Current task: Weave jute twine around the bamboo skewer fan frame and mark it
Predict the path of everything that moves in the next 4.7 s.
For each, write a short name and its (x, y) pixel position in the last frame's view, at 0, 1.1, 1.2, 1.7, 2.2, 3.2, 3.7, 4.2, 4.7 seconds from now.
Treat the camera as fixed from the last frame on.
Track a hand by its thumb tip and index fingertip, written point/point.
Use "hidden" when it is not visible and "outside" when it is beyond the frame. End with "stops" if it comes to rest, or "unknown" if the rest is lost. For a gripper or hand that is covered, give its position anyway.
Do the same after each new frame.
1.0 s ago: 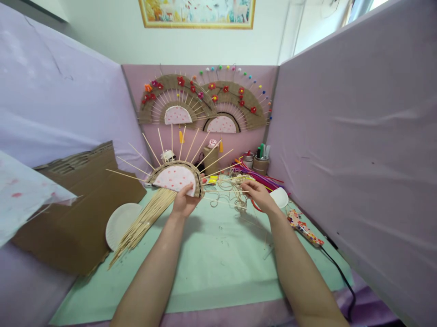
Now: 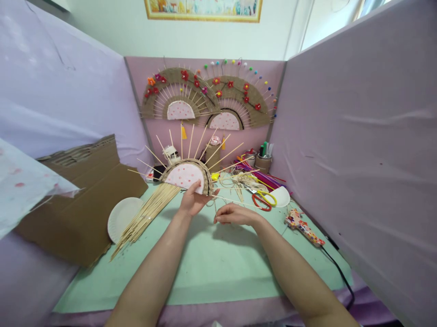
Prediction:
cardboard fan frame with bamboo skewers: (186, 174) (179, 174) (177, 175) (191, 178) (202, 181) (190, 180) (191, 182) (195, 183) (198, 185)
jute twine: (216, 209) (245, 210) (234, 213) (226, 197) (236, 193) (224, 194) (226, 207) (228, 206) (230, 207)
left hand: (201, 181)/(206, 177) (200, 179)/(201, 174) (198, 178)/(199, 173) (207, 183)/(210, 179) (221, 192)/(224, 188) (210, 186)/(212, 180) (210, 186)/(211, 179) (214, 189)/(216, 183) (216, 190)/(217, 187)
right hand: (216, 220)/(215, 224) (247, 199)/(248, 201) (230, 218)/(231, 220) (233, 204)/(232, 206) (241, 186)/(240, 188) (222, 202)/(222, 203) (221, 198)/(220, 198) (224, 195)/(223, 198) (225, 194)/(225, 193)

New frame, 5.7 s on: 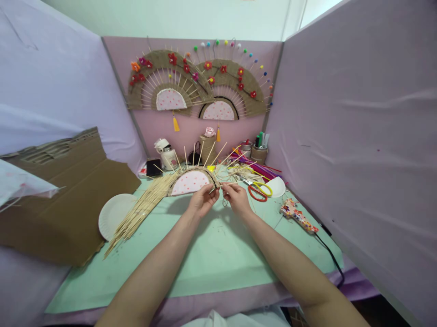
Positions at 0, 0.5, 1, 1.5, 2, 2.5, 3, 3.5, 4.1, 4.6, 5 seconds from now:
cardboard fan frame with bamboo skewers: (192, 180) (192, 175) (193, 174) (193, 174) (197, 175) stops
left hand: (213, 185)/(210, 184) (211, 187)/(211, 183) (212, 189)/(214, 185) (210, 188)/(213, 185) (213, 191)/(216, 187) (213, 192)/(218, 188) (215, 193)/(221, 189) (214, 193)/(220, 188) (214, 192)/(219, 188) (212, 191)/(215, 187) (210, 190)/(214, 187)
right hand: (223, 186)/(220, 185) (220, 188)/(219, 185) (220, 189)/(224, 186) (223, 186)/(225, 184) (220, 189)/(219, 188) (222, 190)/(225, 191) (224, 185)/(227, 186) (225, 184)/(227, 185) stops

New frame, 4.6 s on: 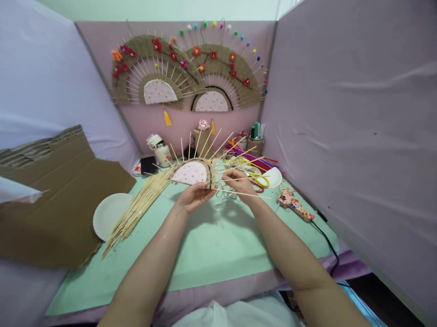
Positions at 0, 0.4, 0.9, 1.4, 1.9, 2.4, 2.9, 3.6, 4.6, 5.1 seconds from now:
cardboard fan frame with bamboo skewers: (192, 170) (191, 170) (182, 168) (169, 167) (168, 166) (164, 162) (169, 171) (167, 172) (169, 174) (176, 177)
red and yellow scissors: (257, 182) (257, 182) (257, 182) (256, 177) (255, 173) (255, 178) (224, 221) (220, 219) (228, 206) (240, 178)
left hand: (207, 185)/(211, 182) (205, 184)/(209, 181) (197, 179)/(198, 174) (183, 175)/(185, 168) (177, 172)/(181, 166) (172, 173)/(177, 165) (182, 187)/(185, 180) (181, 191)/(186, 180) (184, 189)/(191, 178) (192, 189)/(198, 183)
right hand: (222, 177)/(225, 179) (225, 175)/(226, 179) (252, 173)/(251, 169) unknown

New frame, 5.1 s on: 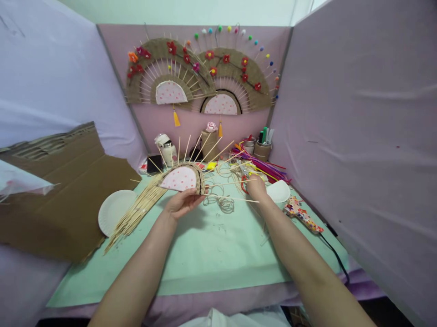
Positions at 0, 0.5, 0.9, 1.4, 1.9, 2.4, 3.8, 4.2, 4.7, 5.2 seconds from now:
cardboard fan frame with bamboo skewers: (182, 177) (187, 179) (189, 179) (187, 180) (185, 179) (181, 180) (189, 178) (200, 173) stops
floral hot glue gun: (301, 214) (301, 214) (299, 207) (296, 210) (276, 212) (240, 215) (233, 215) (248, 213) (253, 215) (253, 217)
left hand: (196, 191)/(203, 185) (201, 191)/(206, 186) (201, 191)/(206, 184) (202, 192)/(208, 185) (202, 190)/(203, 188) (200, 189)/(200, 188) (211, 187)/(212, 185) (224, 179)/(224, 179) (227, 179)/(227, 180) (227, 180)/(227, 182)
right hand: (252, 182)/(250, 180) (252, 187)/(256, 185) (298, 211)/(302, 209) (294, 214)/(299, 211) unknown

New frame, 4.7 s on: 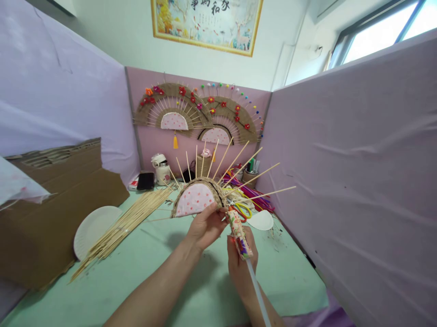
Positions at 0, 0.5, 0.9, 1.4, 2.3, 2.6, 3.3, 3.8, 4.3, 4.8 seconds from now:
cardboard fan frame with bamboo skewers: (197, 196) (196, 197) (197, 197) (197, 198) (192, 197) (189, 197) (189, 201) (191, 201) (192, 202) (197, 202)
floral hot glue gun: (238, 233) (239, 233) (239, 234) (239, 234) (274, 227) (276, 237) stops
left hand: (218, 203)/(218, 204) (219, 203)/(218, 205) (219, 203)/(218, 206) (218, 204)/(217, 207) (210, 203)/(208, 207) (208, 206)/(207, 208) (208, 209)/(208, 209) (209, 210)/(209, 211) (209, 212)/(209, 212) (215, 219)/(214, 220)
right hand: (232, 236)/(231, 233) (232, 236)/(231, 234) (232, 236)/(231, 235) (232, 236)/(232, 234) (274, 232)/(279, 232) (260, 222)/(259, 215) (225, 215)/(223, 218) (224, 213)/(222, 216) (224, 213)/(222, 216) (230, 219)/(227, 219)

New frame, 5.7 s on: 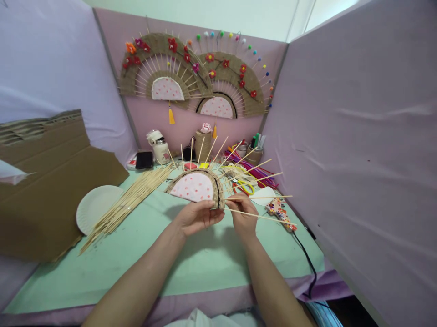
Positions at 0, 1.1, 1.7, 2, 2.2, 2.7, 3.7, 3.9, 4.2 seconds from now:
cardboard fan frame with bamboo skewers: (195, 185) (197, 187) (196, 187) (190, 185) (185, 184) (187, 185) (190, 188) stops
right hand: (228, 201)/(227, 203) (225, 203)/(229, 202) (230, 201)/(229, 197) (229, 204)/(230, 202) (225, 210)/(225, 214) (224, 200)/(223, 203) (228, 201)/(227, 203) stops

